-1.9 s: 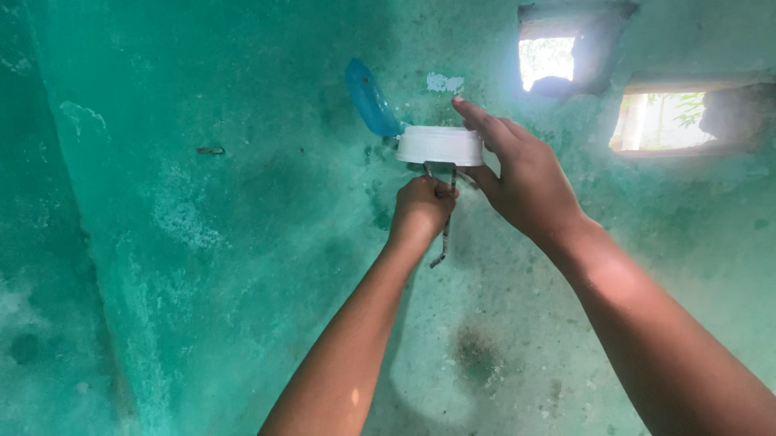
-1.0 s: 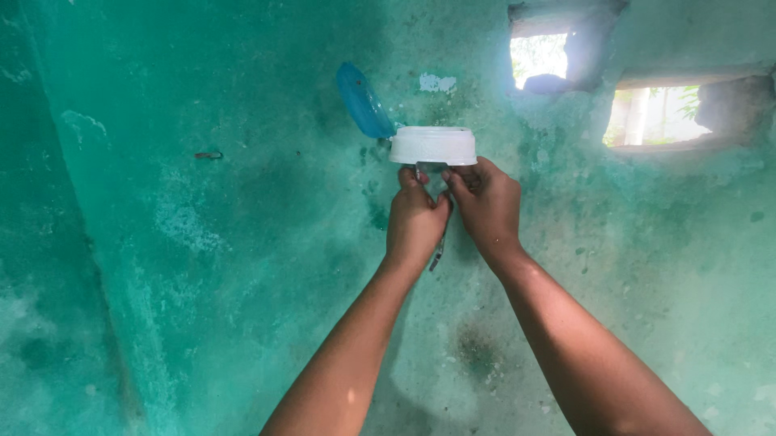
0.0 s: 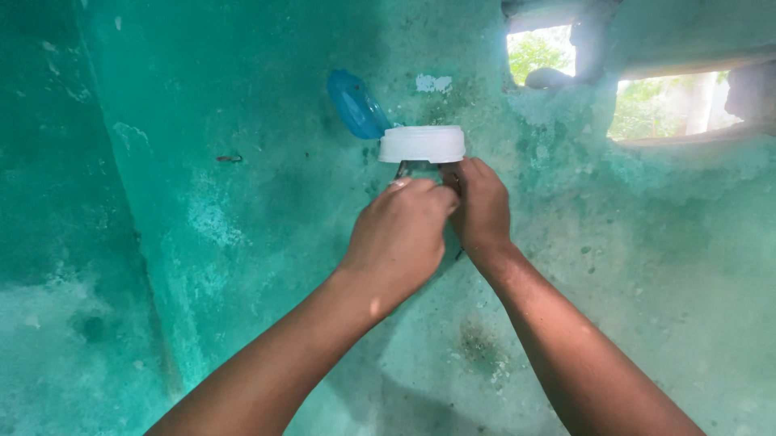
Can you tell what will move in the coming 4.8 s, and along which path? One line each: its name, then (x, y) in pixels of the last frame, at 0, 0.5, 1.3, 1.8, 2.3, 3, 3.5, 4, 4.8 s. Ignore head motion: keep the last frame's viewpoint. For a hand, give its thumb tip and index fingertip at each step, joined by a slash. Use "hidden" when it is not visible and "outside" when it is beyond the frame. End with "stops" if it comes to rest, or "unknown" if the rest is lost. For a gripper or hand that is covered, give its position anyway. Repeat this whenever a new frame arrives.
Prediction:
white soap box with blue hinged lid: (422, 144) (415, 146) (417, 134) (419, 120) (418, 118) (424, 130) (422, 144) (424, 144) (424, 121)
black-and-white patterned cord: (461, 251) (439, 227) (437, 217) (453, 208) (456, 213) (444, 214) (451, 224) (448, 224) (440, 209)
left hand: (432, 216)/(448, 209) (404, 190)/(381, 171) (405, 183)/(408, 176) (416, 179)/(414, 170) (413, 143)/(402, 144) (375, 155)/(381, 165) (402, 198)/(410, 209) (413, 178)/(399, 171) (401, 146)/(402, 146)
right hand: (446, 177)/(448, 171) (434, 187)/(459, 164) (443, 144)/(431, 128) (438, 135)/(432, 115) (428, 141)/(435, 118) (442, 146)/(436, 128) (450, 155)/(431, 136) (451, 158)/(435, 139) (435, 146)/(427, 103)

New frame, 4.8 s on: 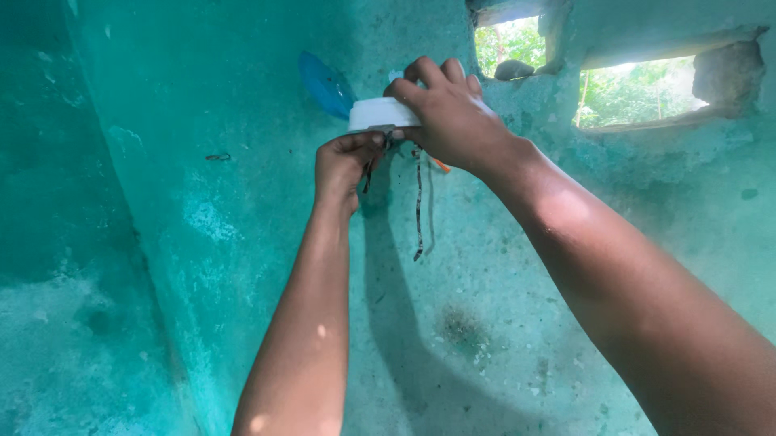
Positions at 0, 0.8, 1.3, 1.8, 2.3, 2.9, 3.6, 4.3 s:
white soap box with blue hinged lid: (390, 115) (386, 111) (387, 105) (390, 100) (392, 99) (397, 97) (389, 95) (393, 89)
black-and-white patterned cord: (418, 202) (421, 243) (416, 201) (415, 186) (412, 187) (415, 187) (425, 190) (423, 189)
left hand: (378, 143)/(379, 143) (385, 134)/(383, 131) (385, 125)/(383, 127) (391, 128)/(366, 143) (387, 132)/(383, 134) (386, 128)/(374, 127) stops
right hand: (403, 140)/(391, 98) (396, 169)/(395, 159) (392, 127)/(389, 132) (399, 138)/(393, 136) (396, 139)/(393, 137) (399, 137)/(397, 134) stops

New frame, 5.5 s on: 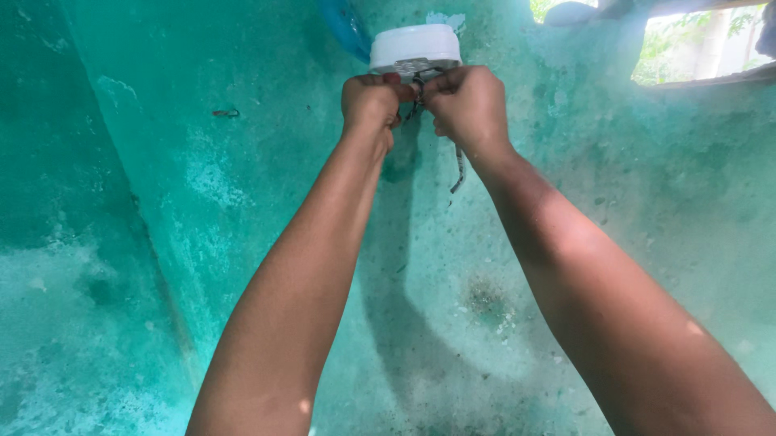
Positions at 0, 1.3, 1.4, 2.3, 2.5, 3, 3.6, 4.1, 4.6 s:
white soap box with blue hinged lid: (415, 50) (425, 48) (428, 44) (423, 59) (418, 66) (421, 93) (418, 102) (419, 102) (411, 111)
black-and-white patterned cord: (460, 160) (451, 154) (444, 151) (446, 167) (451, 183) (449, 135) (424, 132) (453, 140) (429, 152)
left hand: (416, 88)/(395, 83) (411, 96)/(397, 89) (411, 94)/(399, 88) (429, 83)/(422, 83) (425, 87)/(416, 80) (411, 99)/(411, 96) (409, 108)/(413, 112) (400, 105)/(406, 112) (398, 141)/(407, 125)
right hand: (429, 91)/(432, 92) (419, 94)/(433, 104) (423, 92)/(438, 103) (433, 108)/(434, 113) (433, 126)/(431, 121) (450, 169)/(438, 169) (425, 139)/(420, 146) (431, 154)/(423, 139) (426, 148)/(420, 150)

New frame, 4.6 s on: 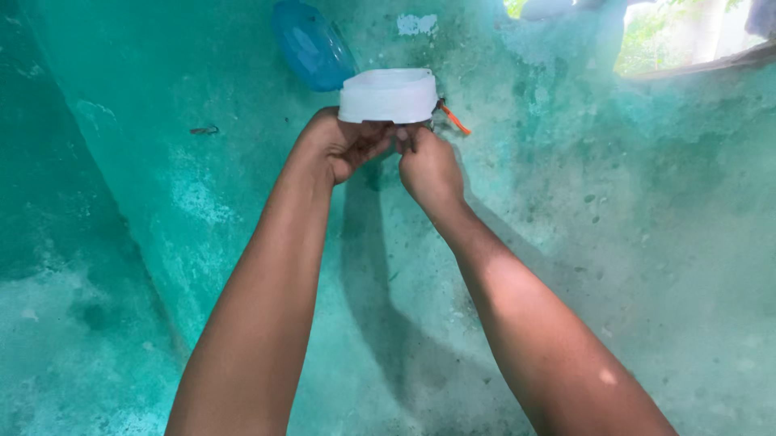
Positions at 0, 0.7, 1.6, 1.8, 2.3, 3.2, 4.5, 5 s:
white soap box with blue hinged lid: (388, 97) (399, 71) (407, 80) (411, 80) (404, 70) (435, 76) (428, 92) (416, 93)
black-and-white patterned cord: (411, 140) (444, 116) (446, 118) (458, 122) (451, 119) (473, 130) (474, 121) (472, 111)
left hand: (377, 130)/(386, 113) (397, 75)/(338, 24) (435, 95)/(362, 32) (454, 102)/(382, 41) (424, 80)/(378, 32) (455, 100)/(411, 39) (396, 85)/(337, 64) (453, 115)/(444, 110)
right hand: (407, 137)/(401, 138) (405, 127)/(400, 140) (446, 132)/(454, 130) (470, 120)/(467, 125) (472, 134)/(462, 135) (485, 143)/(478, 148) (488, 122)/(486, 120) (476, 110)/(488, 119)

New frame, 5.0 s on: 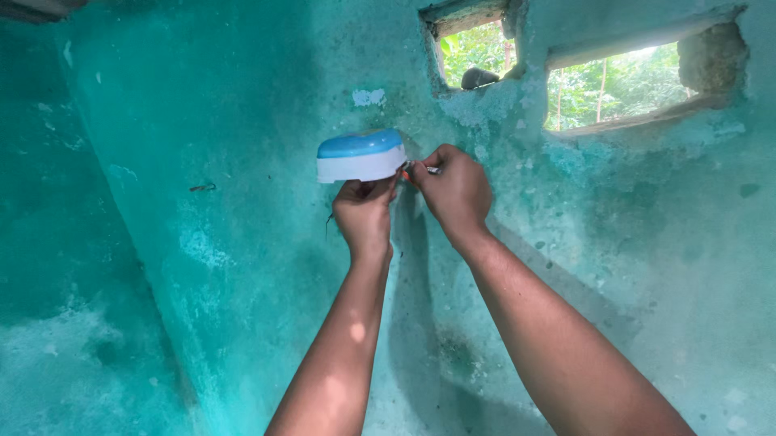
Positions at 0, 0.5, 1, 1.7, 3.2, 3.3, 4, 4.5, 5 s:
black-and-white patterned cord: (410, 167) (408, 172) (398, 176) (394, 188) (392, 162) (393, 161) (377, 175) (401, 174) (388, 200)
left hand: (394, 171)/(387, 168) (392, 162)/(384, 166) (378, 160)/(379, 169) (383, 171)/(376, 176) (378, 162)/(362, 156) (378, 163)/(366, 155) (376, 162)/(370, 159) (377, 166)/(365, 161) (353, 204)/(308, 169)
right hand: (413, 166)/(426, 172) (406, 175)/(420, 179) (394, 180)/(405, 183) (389, 187)/(395, 181) (385, 171)/(381, 160) (387, 168)/(385, 158) (392, 160)/(395, 157) (395, 190)/(398, 186) (378, 208)/(385, 206)

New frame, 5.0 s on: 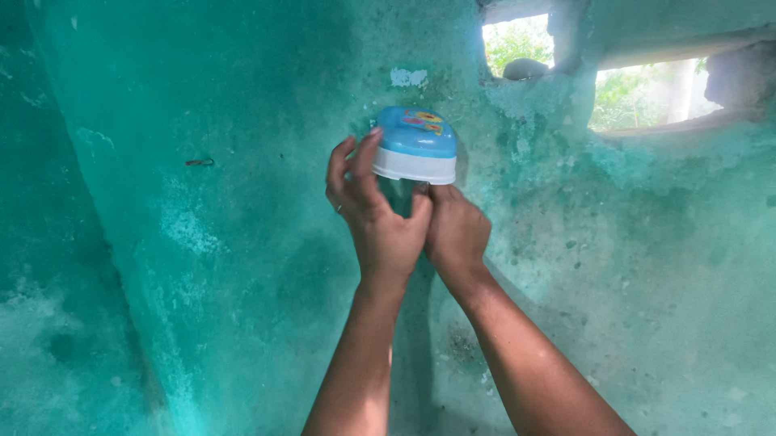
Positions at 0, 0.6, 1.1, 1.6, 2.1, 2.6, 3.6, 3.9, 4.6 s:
white soap box with blue hinged lid: (413, 145) (386, 129) (405, 136) (412, 140) (422, 138) (422, 138) (406, 117) (406, 115) (399, 118)
black-and-white patterned cord: (424, 189) (425, 172) (428, 195) (444, 204) (444, 229) (423, 226) (443, 217) (449, 208) (436, 212)
left hand: (415, 191)/(378, 148) (388, 150)/(371, 98) (395, 156)/(406, 103) (396, 163)/(410, 109) (446, 199)/(399, 104) (376, 431)/(378, 427) (394, 147)/(391, 141) (387, 165)/(395, 149) (392, 143)/(381, 142)
right hand: (424, 197)/(429, 196) (425, 190)/(429, 199) (435, 217)/(438, 232) (462, 238)/(463, 258) (466, 293)/(468, 285) (534, 374)/(549, 334) (431, 126)/(421, 80) (428, 122)/(418, 84) (430, 126)/(414, 87)

